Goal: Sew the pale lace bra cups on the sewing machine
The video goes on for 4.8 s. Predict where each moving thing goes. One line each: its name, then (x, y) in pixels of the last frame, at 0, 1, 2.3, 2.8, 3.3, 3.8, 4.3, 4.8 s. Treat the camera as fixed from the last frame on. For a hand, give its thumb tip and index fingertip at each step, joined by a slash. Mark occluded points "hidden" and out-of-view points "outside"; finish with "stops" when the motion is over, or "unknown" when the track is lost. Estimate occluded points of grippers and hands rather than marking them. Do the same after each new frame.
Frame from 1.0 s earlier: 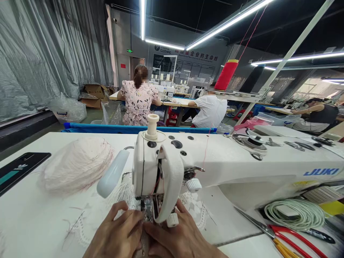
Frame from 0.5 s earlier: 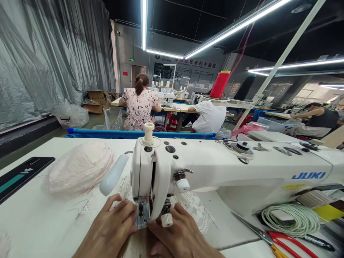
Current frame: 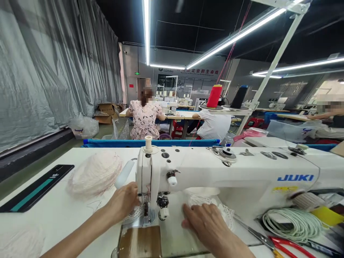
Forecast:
pale lace bra cup: (142, 219) outside (147, 229) stops
pale lace bra cup: (210, 209) (207, 217) stops
right hand: (186, 216)/(189, 217) (164, 235)/(168, 238) (147, 254)/(150, 241) outside/(151, 238) (150, 247)/(154, 248) (148, 256)/(154, 254) outside/(153, 255) outside/(153, 245)

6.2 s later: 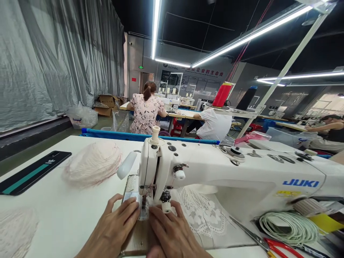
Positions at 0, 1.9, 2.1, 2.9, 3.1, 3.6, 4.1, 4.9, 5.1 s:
pale lace bra cup: (202, 213) outside outside hidden hidden hidden hidden hidden hidden
right hand: outside/(150, 221) outside unknown

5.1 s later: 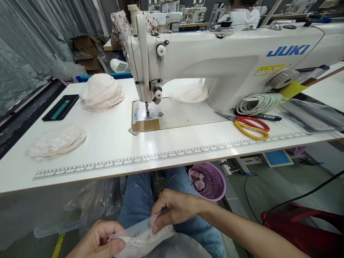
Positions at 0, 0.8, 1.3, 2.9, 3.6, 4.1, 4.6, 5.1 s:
pale lace bra cup: (141, 237) (147, 232) (147, 229) (144, 224) (140, 227) (140, 231) (139, 233) (138, 236)
left hand: (126, 238)/(128, 249) (144, 236)/(138, 246) (145, 229)/(145, 241) (138, 218)/(136, 228) (121, 208)/(116, 191) (136, 244)/(129, 248) (134, 247)/(134, 253) (131, 237)/(133, 249)
right hand: (154, 236)/(151, 234) (160, 233)/(155, 226) (156, 235)/(152, 229) (155, 194)/(151, 202) (140, 215)/(137, 215) (150, 215)/(154, 229) (146, 228)/(148, 225) (147, 223)/(150, 223)

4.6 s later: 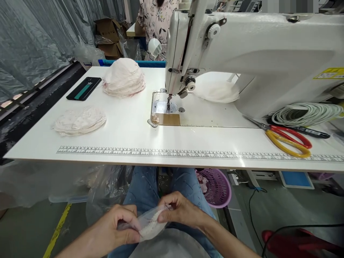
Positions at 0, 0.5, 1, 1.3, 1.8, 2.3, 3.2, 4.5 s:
pale lace bra cup: (149, 224) (148, 227) (153, 221) (148, 231) (153, 225) (151, 233) (150, 227) (145, 232)
left hand: (144, 237)/(143, 242) (141, 226)/(141, 237) (145, 233)/(148, 234) (145, 234)/(143, 243) (148, 241)/(150, 242) (146, 242)/(148, 253) (140, 237)/(144, 241) (141, 238)/(139, 243)
right hand: (158, 223)/(158, 218) (159, 217)/(160, 217) (156, 217)/(158, 218) (157, 231)/(157, 224) (153, 234)/(160, 223) (159, 247)/(158, 232) (161, 222)/(162, 219) (153, 239)/(152, 228)

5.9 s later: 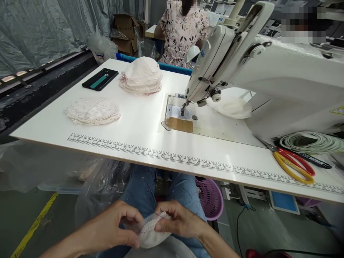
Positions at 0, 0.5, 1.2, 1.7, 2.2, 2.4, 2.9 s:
left hand: (141, 244)/(145, 237) (143, 234)/(139, 239) (149, 232)/(142, 237) (150, 231)/(143, 233) (150, 235)/(145, 236) (145, 241)/(145, 243) (144, 239)/(146, 242)

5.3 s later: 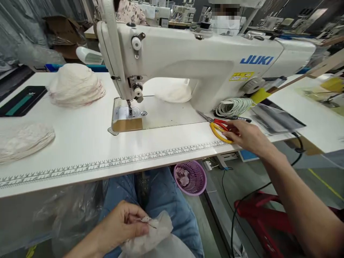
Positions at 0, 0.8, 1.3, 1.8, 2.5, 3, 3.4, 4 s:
pale lace bra cup: (150, 234) (138, 242) (139, 236) (141, 235) (142, 239) (142, 239) (143, 236) (135, 237)
scissors with red and yellow handles: (218, 127) (176, 229) (172, 225) (169, 224) (172, 226) (170, 225) (170, 224) (154, 211)
left hand: (156, 226)/(151, 230) (148, 233)/(148, 237) (148, 225)/(146, 238) (148, 226)/(146, 237) (150, 236)/(144, 243) (150, 228)/(142, 238) (148, 229)/(144, 235) (147, 225)/(143, 232)
right hand: (222, 130)/(223, 128) (182, 251)/(174, 215) (177, 248)/(172, 216) (176, 252)/(175, 224) (179, 251)/(177, 225) (178, 246)/(175, 224) (174, 242)/(176, 224) (145, 238)/(154, 214)

